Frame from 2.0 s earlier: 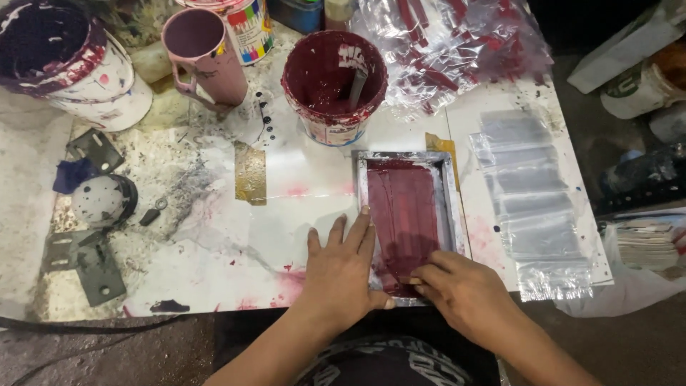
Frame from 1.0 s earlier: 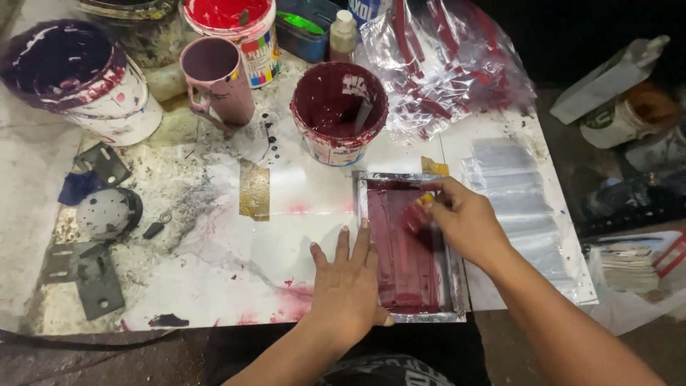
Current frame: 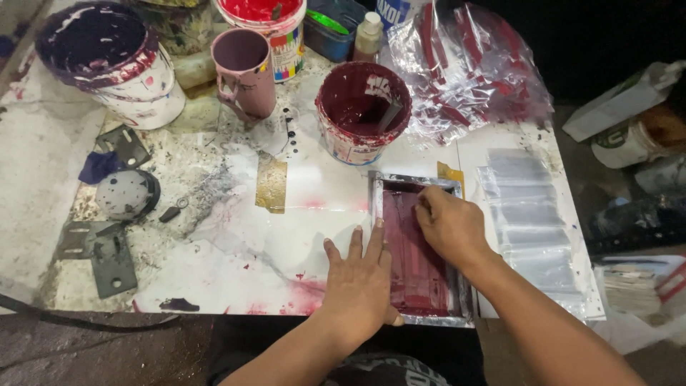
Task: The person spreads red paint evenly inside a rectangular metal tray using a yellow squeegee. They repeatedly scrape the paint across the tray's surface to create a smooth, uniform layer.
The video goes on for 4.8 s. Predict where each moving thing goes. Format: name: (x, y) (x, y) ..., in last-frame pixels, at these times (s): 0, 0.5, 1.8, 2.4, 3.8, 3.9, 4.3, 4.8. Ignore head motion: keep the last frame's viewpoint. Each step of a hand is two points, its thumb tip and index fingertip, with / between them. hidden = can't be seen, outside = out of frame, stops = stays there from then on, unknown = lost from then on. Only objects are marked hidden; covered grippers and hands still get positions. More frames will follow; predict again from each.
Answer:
yellow squeegee: (421, 200) (430, 193) (416, 278) (426, 196) (425, 302) (425, 298) (432, 203) (423, 200)
right hand: (423, 207)/(426, 200) (431, 192)/(433, 169) (433, 291)/(415, 272) (428, 205)/(429, 200) (429, 309)/(426, 309) (434, 300)/(430, 305) (435, 204)/(428, 210) (424, 205)/(426, 200)

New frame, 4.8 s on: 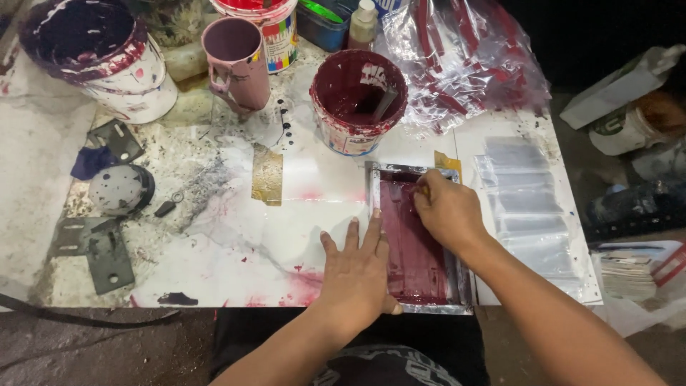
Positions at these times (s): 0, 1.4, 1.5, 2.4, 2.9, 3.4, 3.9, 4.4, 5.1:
rectangular metal tray (screen frame) with red paint: (419, 237) (419, 237) (419, 237) (425, 240) (426, 240) (424, 239) (357, 246) (358, 247) (365, 241)
yellow squeegee: (420, 190) (418, 286) (420, 287) (379, 307) stops
left hand: (399, 314)/(382, 245) (398, 309)/(380, 244) (396, 307)/(383, 237) (395, 277)/(383, 235) (390, 229)/(367, 227) (375, 234)/(365, 237) (310, 240)/(297, 241) (309, 241)/(300, 247) (317, 238)/(308, 244)
right hand: (421, 195)/(424, 190) (421, 300)/(415, 288) (419, 303)/(416, 292) (481, 242)/(477, 246) (468, 235)/(477, 247) (475, 242)/(479, 248) (474, 236)/(479, 248) (440, 265)/(432, 263) (431, 302)/(423, 295)

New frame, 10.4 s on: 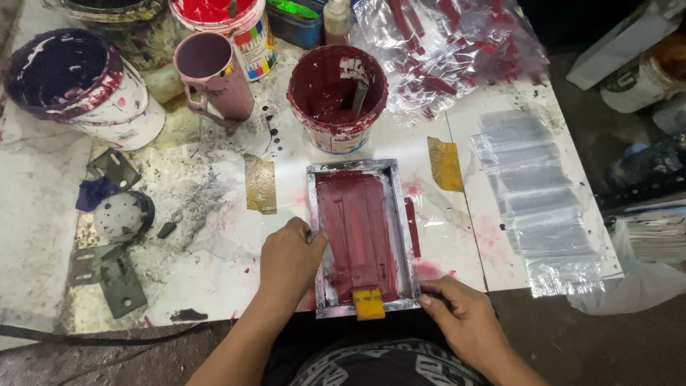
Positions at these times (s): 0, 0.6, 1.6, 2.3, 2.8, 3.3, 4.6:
yellow squeegee: (368, 302) (361, 296) (368, 228) (353, 178) (361, 177) (359, 185) (367, 279)
left hand: (320, 234)/(308, 236) (333, 285)/(318, 245) (345, 318)/(321, 250) (348, 315)/(321, 249) (347, 317)/(320, 252) (347, 315)/(320, 251) (349, 315)/(321, 245)
right hand: (424, 299)/(418, 287) (356, 313)/(353, 308) (361, 233)/(362, 241) (349, 182)/(356, 180) (357, 179)/(362, 174) (356, 190)/(362, 185) (370, 289)/(370, 289)

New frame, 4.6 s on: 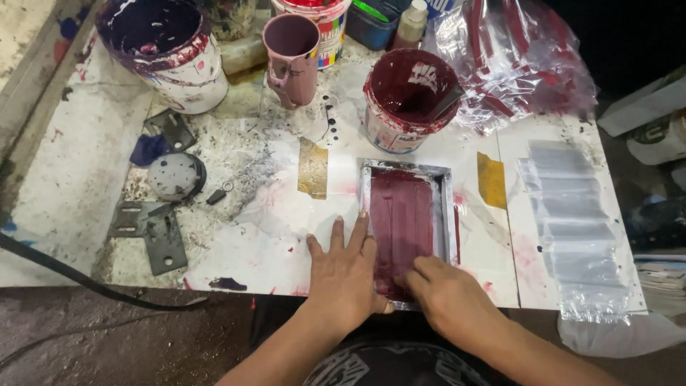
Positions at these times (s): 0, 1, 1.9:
yellow squeegee: (407, 279) (408, 189) (407, 176)
right hand: (415, 288)/(415, 288) (411, 193)/(410, 184) (413, 178)/(415, 177)

